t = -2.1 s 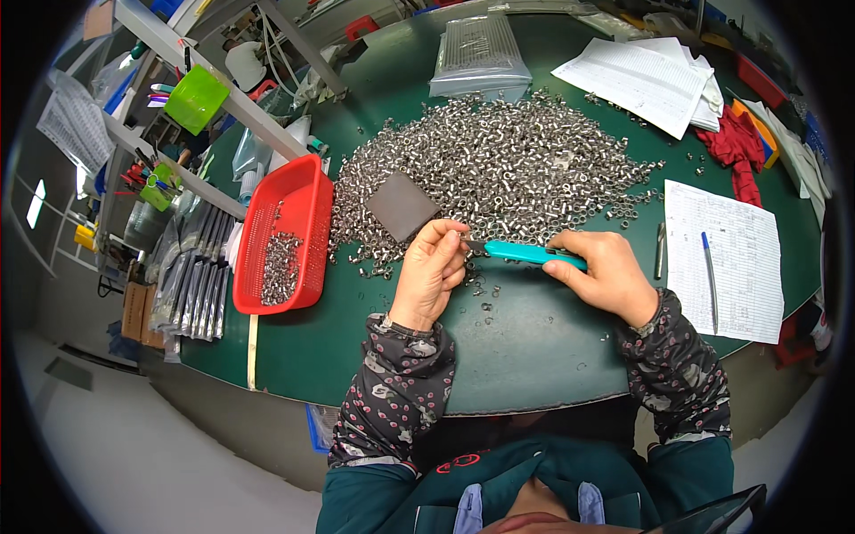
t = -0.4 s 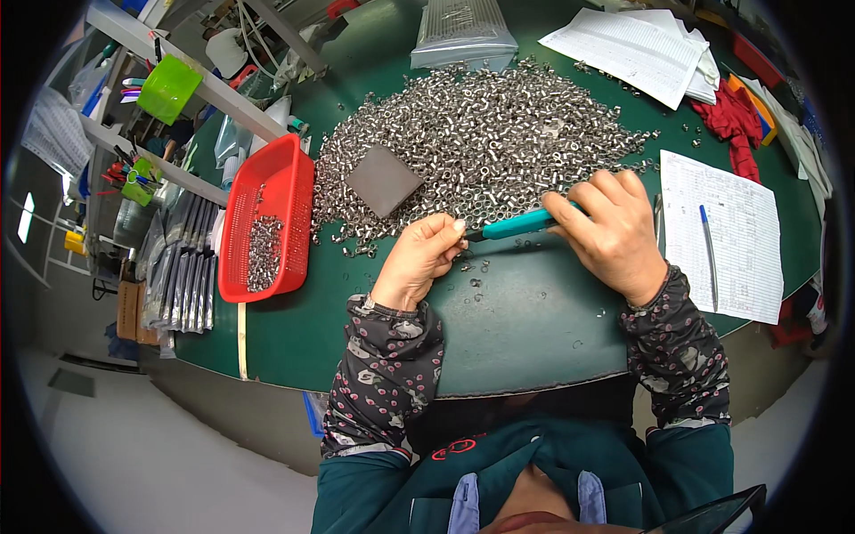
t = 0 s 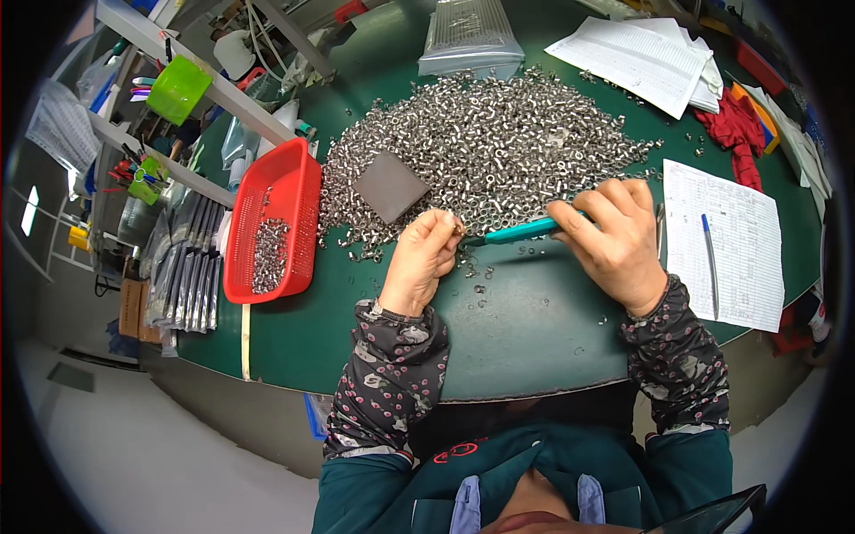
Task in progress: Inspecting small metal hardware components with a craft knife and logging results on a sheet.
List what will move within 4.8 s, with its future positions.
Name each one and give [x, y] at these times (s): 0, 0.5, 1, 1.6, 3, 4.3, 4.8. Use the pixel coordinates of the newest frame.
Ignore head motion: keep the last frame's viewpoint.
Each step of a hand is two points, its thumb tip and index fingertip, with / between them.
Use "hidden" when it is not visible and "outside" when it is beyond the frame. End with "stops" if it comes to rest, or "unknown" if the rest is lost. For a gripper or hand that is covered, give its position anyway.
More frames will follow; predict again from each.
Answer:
teal craft knife: [528, 230] [523, 230] [521, 229] [531, 208] [527, 217] [527, 226] [520, 227]
left hand: [453, 220]/[460, 232] [440, 212]/[446, 209] [441, 215]/[451, 212] [436, 211]/[449, 208] [440, 214]/[448, 208] stops
right hand: [570, 234]/[563, 209] [548, 247]/[552, 225] [545, 246]/[550, 225] [555, 230]/[565, 200] [550, 235]/[558, 212] [546, 242]/[556, 232] [543, 244]/[555, 227]

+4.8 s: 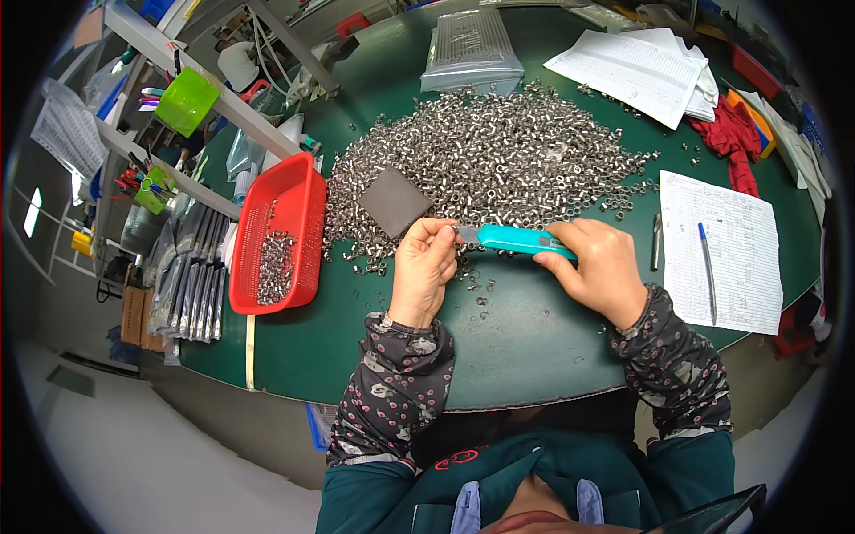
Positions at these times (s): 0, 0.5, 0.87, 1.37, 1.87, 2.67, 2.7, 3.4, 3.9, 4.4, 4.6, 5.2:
teal craft knife: [521, 240] [521, 245] [544, 202] [538, 211] [538, 206] [536, 214] [534, 214] [526, 236] [522, 245] [521, 241] [527, 231] [530, 227]
small metal ring: [454, 231] [453, 231] [453, 227] [454, 228] [462, 233] [474, 240] [468, 237] [451, 226] stops
left hand: [447, 229]/[451, 225] [444, 229]/[449, 227] [442, 227]/[449, 226] [442, 227]/[451, 223] [474, 242]/[474, 245] [476, 239]/[477, 239] [468, 239]/[472, 238] [440, 224]/[453, 216] [446, 229]/[453, 222] stops
right hand: [543, 256]/[555, 239] [545, 259]/[553, 241] [560, 227]/[570, 209] [557, 232]/[567, 214] [556, 227]/[567, 209] [555, 234]/[565, 215] [554, 235]/[565, 217] [546, 253]/[554, 235] [543, 260]/[551, 246] [544, 259]/[553, 236] [548, 252]/[557, 230] [549, 245]/[558, 224]

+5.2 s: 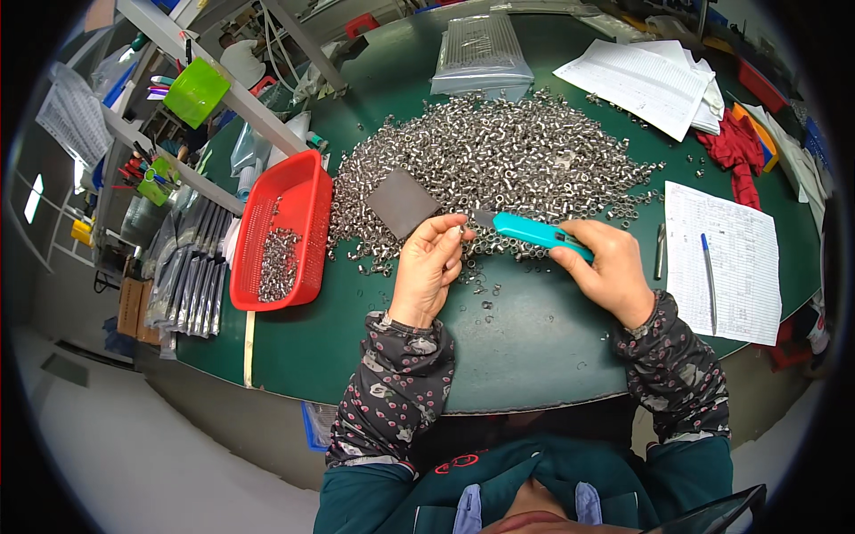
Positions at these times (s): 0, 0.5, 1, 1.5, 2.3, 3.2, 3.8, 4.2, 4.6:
teal craft knife: [537, 232] [532, 249] [537, 231] [533, 243] hidden [528, 253] stops
left hand: [453, 230]/[460, 221] [460, 234]/[464, 225] [453, 232]/[457, 219] [457, 235]/[457, 222] [450, 230]/[460, 220] [451, 230]/[463, 232] [451, 228]/[463, 236] [451, 228]/[463, 238] [457, 234]/[465, 249]
right hand: [555, 251]/[565, 231] [553, 264]/[560, 251] [556, 250]/[566, 231] [553, 261]/[562, 244] unknown

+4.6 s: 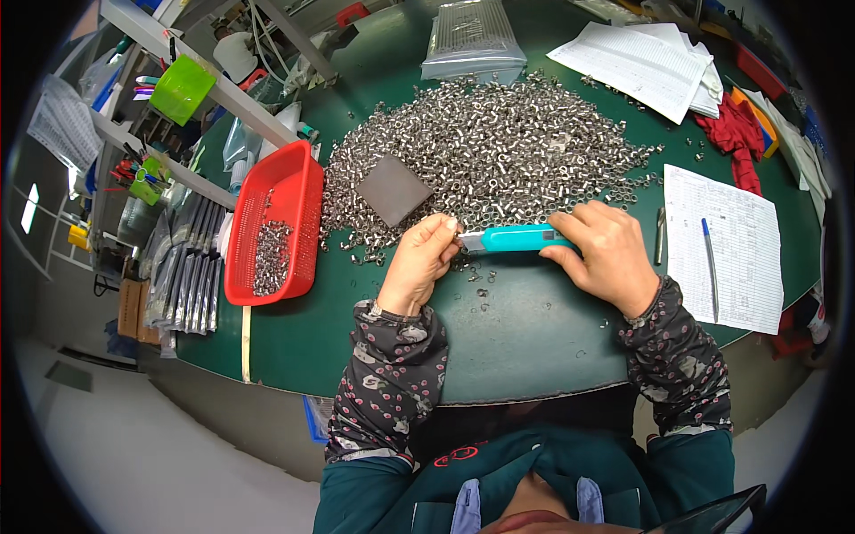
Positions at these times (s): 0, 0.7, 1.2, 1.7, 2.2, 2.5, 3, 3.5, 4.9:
teal craft knife: [525, 238] [530, 240] [536, 240] [530, 230] [523, 238] [523, 237] [527, 233] [527, 228] [547, 210]
small metal ring: [457, 230] [467, 246] [478, 254] [456, 222] [455, 221] [455, 224] [456, 226] [458, 229] [430, 202]
left hand: [451, 221]/[459, 235] [466, 238]/[465, 257] [480, 246]/[478, 264] [446, 219]/[454, 213] [446, 220]/[450, 211] [445, 221]/[452, 213] [448, 224]/[457, 218] [450, 226]/[461, 222] [427, 203]/[444, 217]
right hand: [551, 251]/[563, 231] [566, 248]/[568, 220] [573, 239]/[571, 217] [554, 247]/[565, 226] [545, 252]/[552, 242] [545, 252]/[552, 239] [548, 246]/[558, 227] [555, 245]/[564, 218] [570, 229]/[579, 207]

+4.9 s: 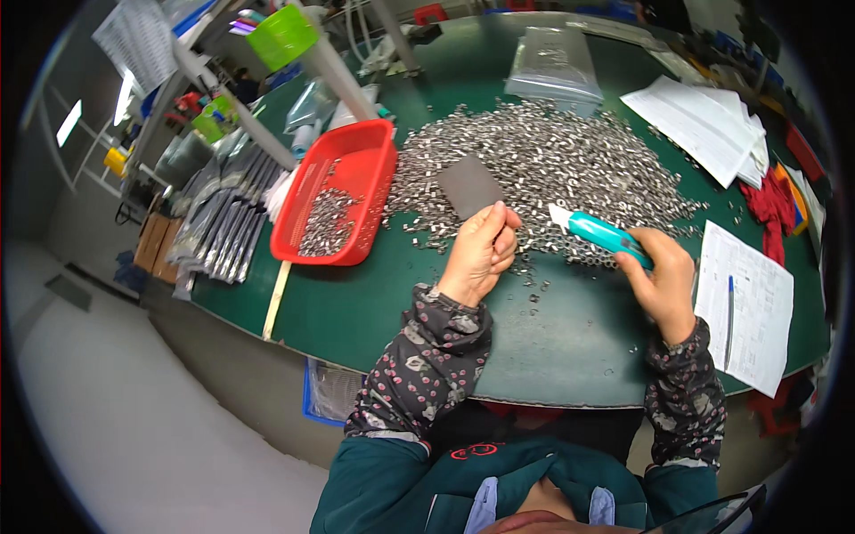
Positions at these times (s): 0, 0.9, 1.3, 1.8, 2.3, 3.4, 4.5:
teal craft knife: [605, 236] [584, 327] [608, 334] stops
blue-capped ballpoint pen: [729, 322] [729, 322] [729, 322] [736, 297] [778, 310] [764, 313] hidden
left hand: [500, 207]/[513, 222] [360, 176]/[359, 160] [578, 275]/[574, 208] [655, 470]/[657, 464] [677, 438]/[672, 433] stops
right hand: [621, 257]/[631, 240] [599, 345]/[615, 327] [660, 328]/[680, 305] [734, 333]/[745, 304] [769, 296]/[765, 299] [731, 306]/[737, 312] unknown

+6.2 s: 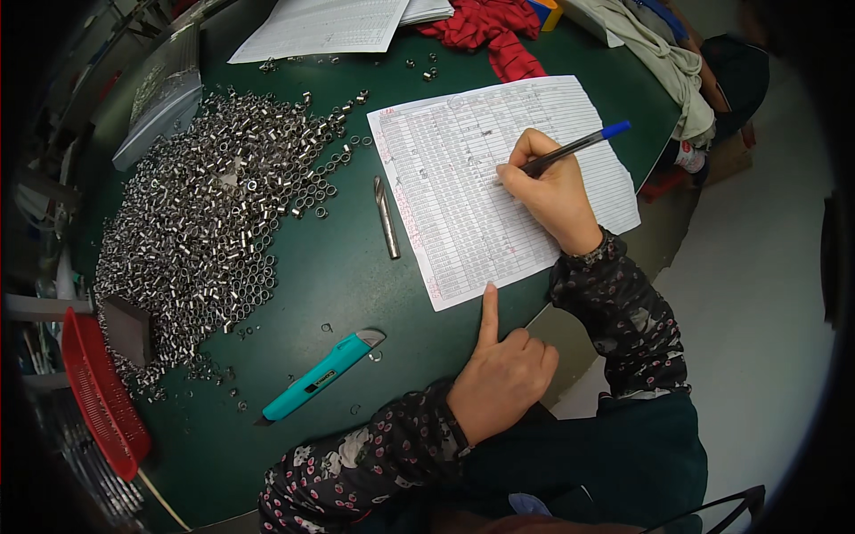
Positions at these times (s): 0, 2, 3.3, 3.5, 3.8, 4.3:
blue-capped ballpoint pen: [562, 152] [563, 150] [565, 148] [565, 147] [581, 148] [599, 152]

